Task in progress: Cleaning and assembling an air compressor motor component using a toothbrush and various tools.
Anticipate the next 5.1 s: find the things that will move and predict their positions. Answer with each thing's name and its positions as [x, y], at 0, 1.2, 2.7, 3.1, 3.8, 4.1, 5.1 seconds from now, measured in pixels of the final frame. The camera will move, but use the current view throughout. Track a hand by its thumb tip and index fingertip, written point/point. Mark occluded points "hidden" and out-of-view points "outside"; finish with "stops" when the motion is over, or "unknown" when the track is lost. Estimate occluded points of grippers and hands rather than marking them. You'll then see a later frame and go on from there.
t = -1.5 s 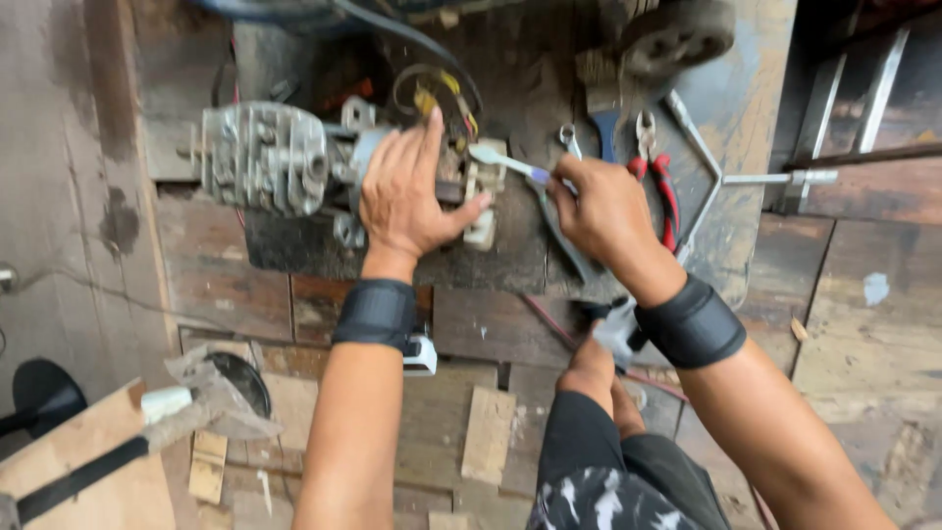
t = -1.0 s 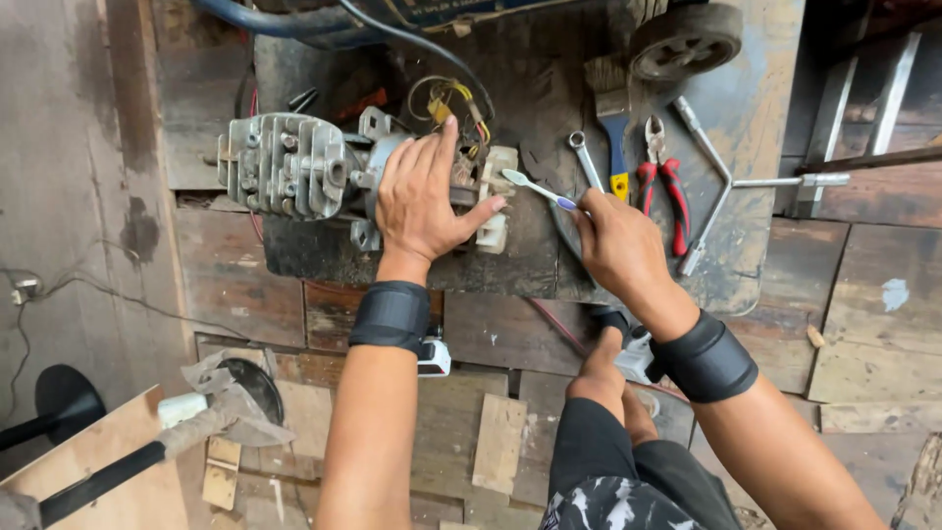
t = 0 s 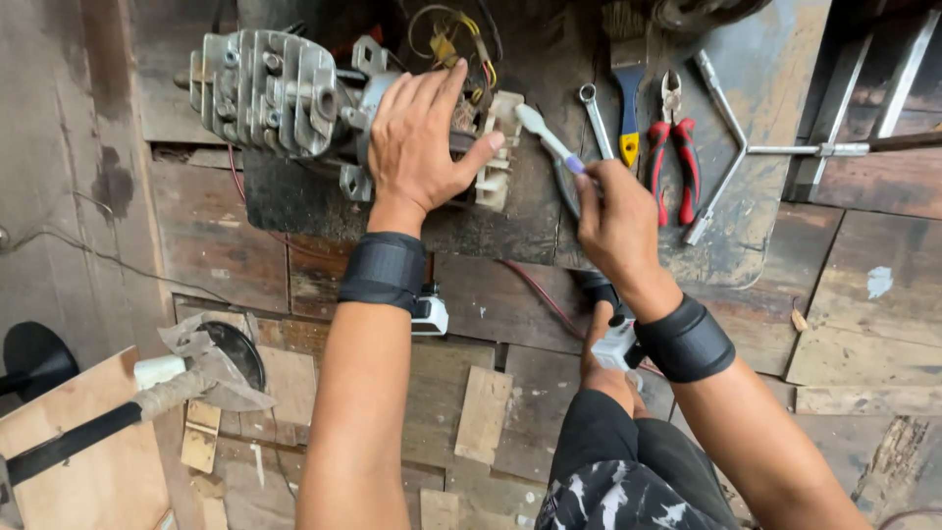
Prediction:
white and purple toothbrush: [567, 158] [567, 155] [553, 125] [580, 133] [568, 164] [542, 116] [539, 140]
left hand: [500, 135]/[456, 62] [511, 160]/[455, 66] stops
right hand: [582, 180]/[588, 178] [587, 173]/[597, 170] [574, 141]/[590, 148] [605, 148]/[620, 152] [588, 169]/[599, 168] [562, 125]/[576, 126] [561, 157]/[574, 157]

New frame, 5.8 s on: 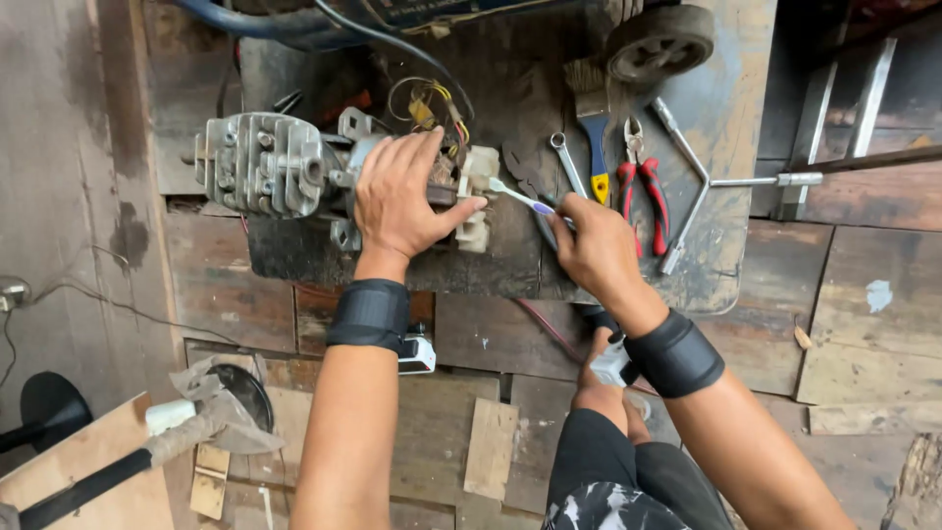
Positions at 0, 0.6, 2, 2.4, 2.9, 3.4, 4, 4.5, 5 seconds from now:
white and purple toothbrush: [536, 206] [518, 190] [509, 179] [521, 185] [544, 168] [533, 220] [532, 192] [521, 234] [552, 205]
right hand: [549, 216]/[561, 215] [533, 201]/[550, 206] [528, 185]/[540, 187] [539, 195]/[556, 197] [560, 182]/[577, 188] [548, 230]/[563, 229] [549, 209]/[562, 212] [526, 236]/[538, 241] [562, 222]/[573, 229]

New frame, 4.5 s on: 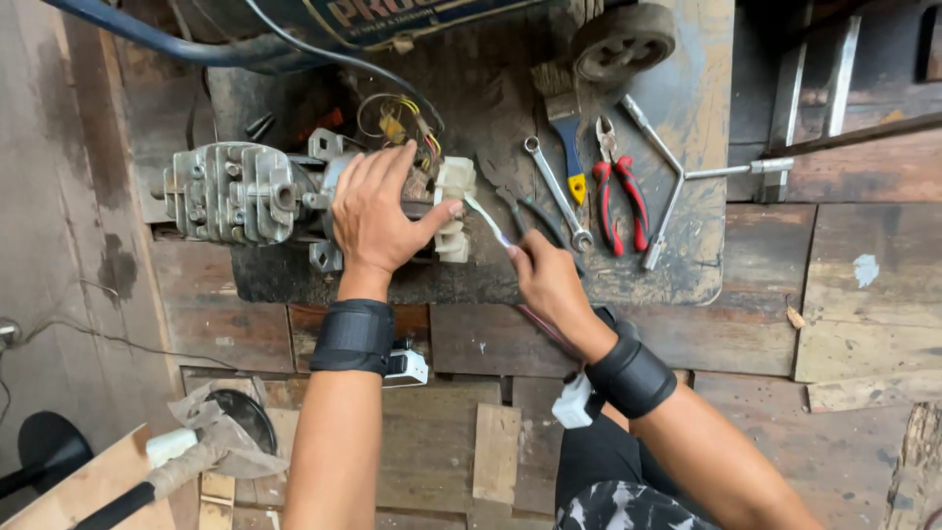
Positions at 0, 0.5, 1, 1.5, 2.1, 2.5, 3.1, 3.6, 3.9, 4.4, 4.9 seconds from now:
white and purple toothbrush: [503, 241] [531, 211] [502, 214] [468, 189] [491, 190] [495, 197] [517, 213] [518, 217] [486, 200] [497, 181] hidden
left hand: [462, 202]/[409, 144] [461, 213]/[409, 146] [459, 202]/[408, 145] [459, 201]/[406, 144] [467, 219]/[408, 144] stops
right hand: [509, 243]/[521, 247] [542, 227]/[554, 233] [513, 227]/[529, 233] [484, 195]/[502, 194] [510, 197]/[529, 194] [512, 206]/[531, 212] [541, 221]/[553, 219] [533, 228]/[549, 232] [504, 210]/[525, 213] [522, 172]/[527, 177] [472, 136]/[481, 142]

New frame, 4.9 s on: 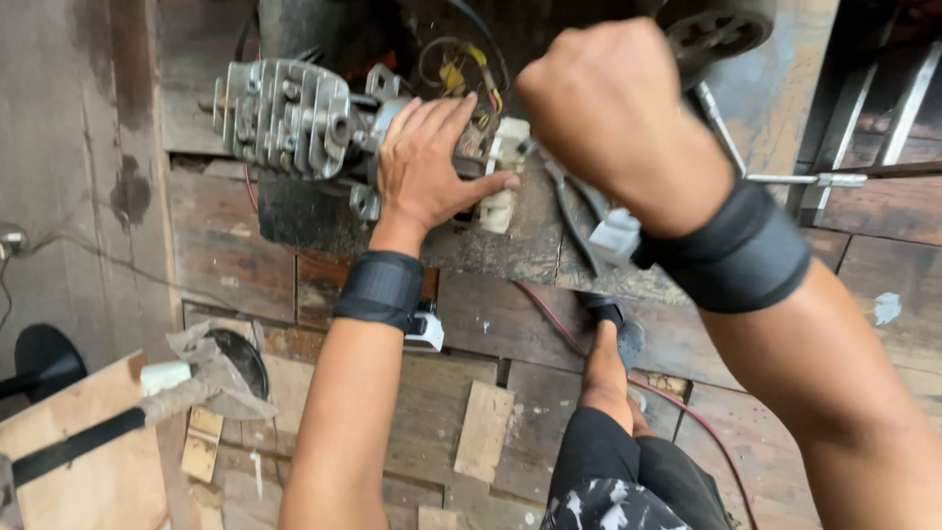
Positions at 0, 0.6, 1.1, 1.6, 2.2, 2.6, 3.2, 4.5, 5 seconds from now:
white and purple toothbrush: hidden hidden hidden [568, 165] [570, 186] [565, 178] [555, 173] [574, 187] [546, 204]
left hand: [521, 181]/[470, 93] [521, 184]/[470, 116] [519, 184]/[467, 97] [518, 181]/[466, 93] [504, 173]/[468, 91] [511, 172]/[469, 94] [509, 172]/[470, 99] [504, 173]/[469, 100] [507, 203]/[467, 93]
right hand: [551, 89]/[559, 98] [468, 64]/[480, 67] unknown

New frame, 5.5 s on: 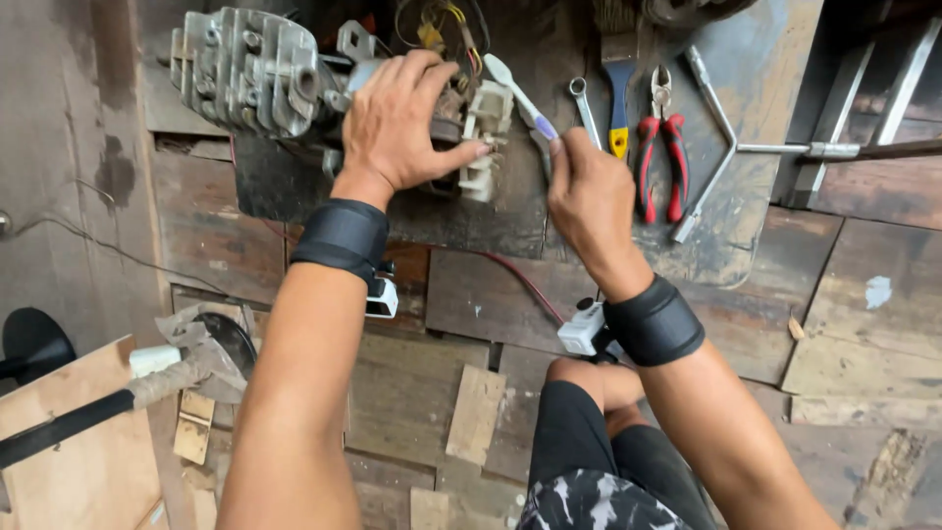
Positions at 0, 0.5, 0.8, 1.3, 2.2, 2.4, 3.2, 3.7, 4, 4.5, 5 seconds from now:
white and purple toothbrush: [537, 119] [548, 139] [554, 158] [573, 121] [551, 160] [527, 157] [559, 177] [544, 158] [562, 141] [541, 152] [558, 160]
right hand: [551, 152]/[564, 169] [566, 167]/[577, 183] [572, 173]/[581, 181] [586, 130]/[601, 136] [564, 173]/[577, 185] [554, 171]/[568, 181] [574, 199]/[585, 207] [555, 168]/[577, 173] [572, 152]/[597, 158] [563, 163]/[579, 169] [583, 168]/[594, 174]

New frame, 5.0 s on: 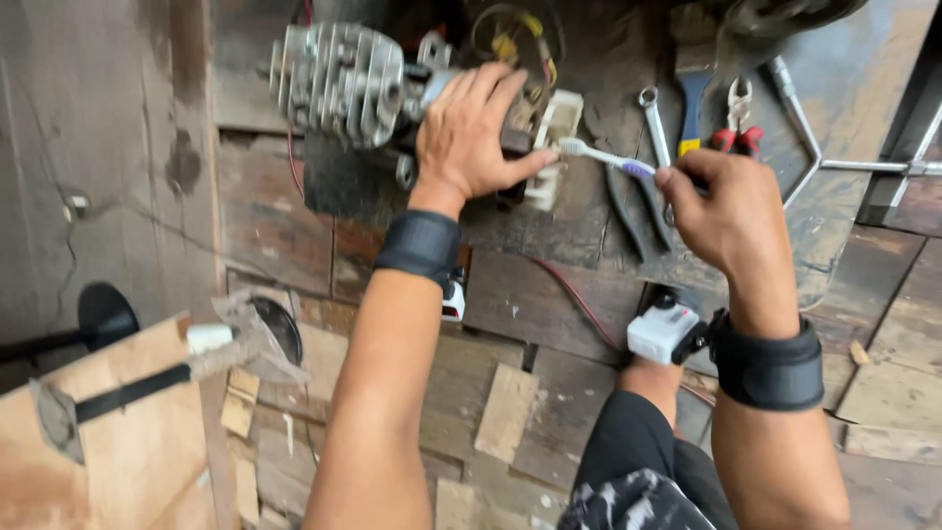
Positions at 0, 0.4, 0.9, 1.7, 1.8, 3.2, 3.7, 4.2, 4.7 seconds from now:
white and purple toothbrush: [626, 165] [606, 163] [583, 155] [615, 148] [607, 148] [609, 132] [616, 148] [635, 131] [598, 142]
right hand: [654, 174]/[663, 180] [633, 169]/[643, 175] [620, 166]/[626, 171] [636, 151]/[667, 155] [630, 160]/[652, 168] [644, 155]/[653, 167] [653, 151]/[666, 162] [657, 137]/[673, 152] [629, 149]/[635, 160]

